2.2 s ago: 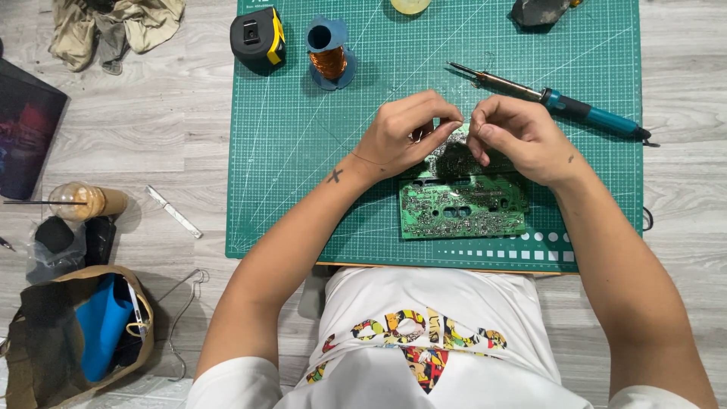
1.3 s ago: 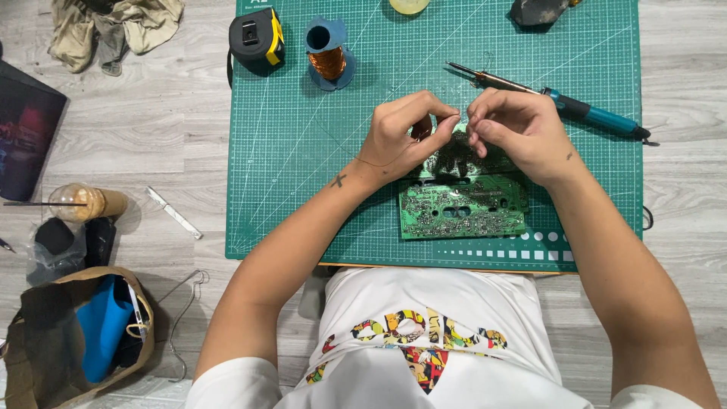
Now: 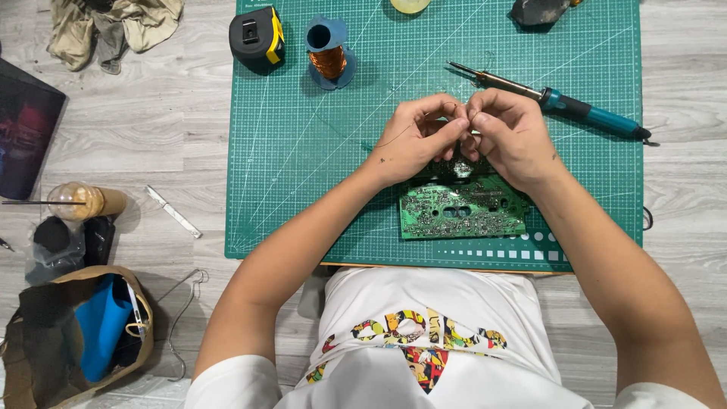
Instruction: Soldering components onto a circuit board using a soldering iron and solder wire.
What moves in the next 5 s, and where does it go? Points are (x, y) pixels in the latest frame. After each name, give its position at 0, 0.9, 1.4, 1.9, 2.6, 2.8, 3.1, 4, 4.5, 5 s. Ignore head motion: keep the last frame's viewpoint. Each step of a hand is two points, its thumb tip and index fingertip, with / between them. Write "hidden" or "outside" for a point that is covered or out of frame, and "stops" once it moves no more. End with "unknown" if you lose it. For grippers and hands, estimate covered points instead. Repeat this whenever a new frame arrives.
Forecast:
thin copper wire strand: (392, 139) (391, 150) (394, 154) (391, 147) (376, 162) (376, 159) (376, 162) (378, 164) (363, 133) (365, 131)
left hand: (461, 121)/(465, 122) (457, 109)/(463, 109) (460, 116)/(463, 112) (451, 108)/(457, 106) (453, 115)/(462, 113) (449, 110)/(459, 104) (447, 106)/(456, 102) (452, 104)/(455, 100) (402, 87)/(405, 83) (403, 86)/(404, 83)
right hand: (476, 114)/(474, 117) (473, 119)/(472, 120) (473, 116)/(471, 124) (477, 108)/(472, 113) (479, 103)/(476, 109) (484, 101)/(476, 107) (476, 107)/(466, 101) (467, 110)/(456, 103) (461, 120)/(453, 105) (429, 134)/(426, 101)

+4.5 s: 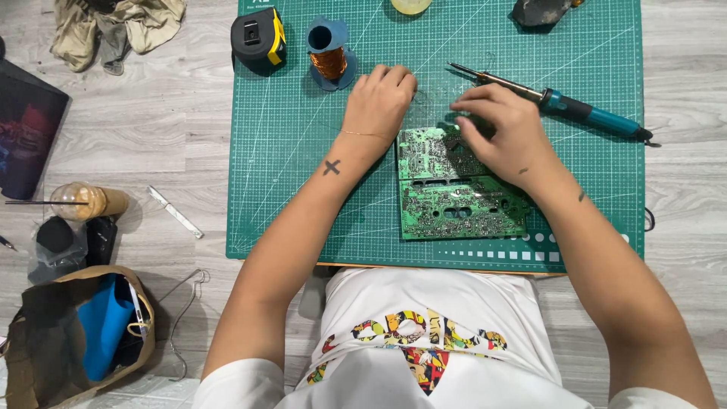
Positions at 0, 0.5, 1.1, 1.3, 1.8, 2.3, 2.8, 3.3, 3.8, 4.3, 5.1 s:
thin copper wire strand: (363, 134) (367, 132) (372, 128) (372, 128) (374, 129) (373, 129) (372, 129) (373, 129) (367, 132) (348, 128) (314, 121)
left hand: (403, 88)/(406, 84) (404, 87)/(405, 84) (402, 86)/(403, 84) (399, 85)/(401, 84) (399, 84)/(402, 86) (399, 86)/(403, 86) (399, 86)/(402, 87) (400, 87)/(404, 89) (411, 92)/(409, 92) (380, 190)/(373, 149) (328, 276)/(323, 274)
right hand: (462, 121)/(454, 106) (430, 135)/(427, 102) (422, 120)/(424, 96) (427, 124)/(427, 98) (438, 118)/(436, 101) (427, 121)/(427, 100) (430, 116)/(428, 100) (433, 116)/(427, 103) (428, 123)/(425, 107) (443, 130)/(440, 106) (537, 332)/(542, 324)

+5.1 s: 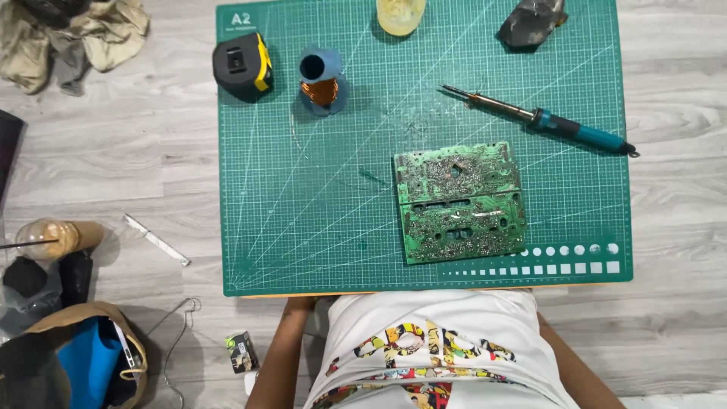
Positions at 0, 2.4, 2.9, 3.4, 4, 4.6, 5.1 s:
plastic iced coffee cup with straw: (59, 239) (66, 234) (47, 238) (104, 278) (398, 376) (390, 396) (344, 380)
left hand: (321, 290)/(315, 287) (91, 223)/(32, 248) (84, 227)/(4, 252) (90, 307)/(43, 262) (403, 398)/(409, 376) outside/(397, 380) outside/(368, 356)

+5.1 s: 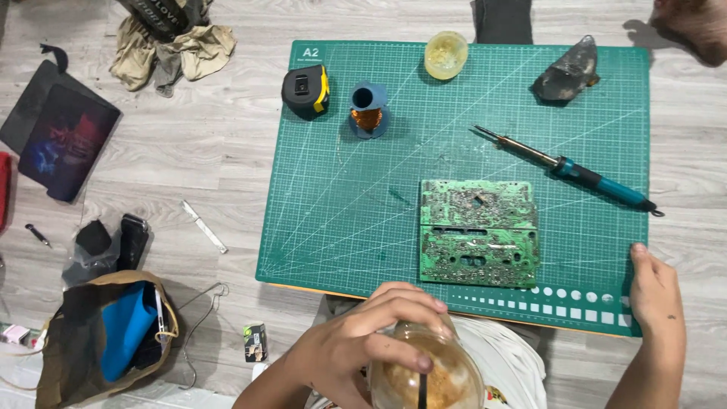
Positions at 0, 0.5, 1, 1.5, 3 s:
plastic iced coffee cup with straw: (425, 368) (167, 231) (153, 249) (168, 228) (168, 228)
left hand: outside/(425, 367) (216, 262)/(151, 213) (173, 239)/(129, 254) (242, 223)/(249, 214) (294, 183)/(266, 170)
right hand: (640, 248)/(624, 269) (648, 243)/(637, 264) (658, 245)/(647, 252) (643, 240)/(630, 271) (651, 226)/(661, 246)

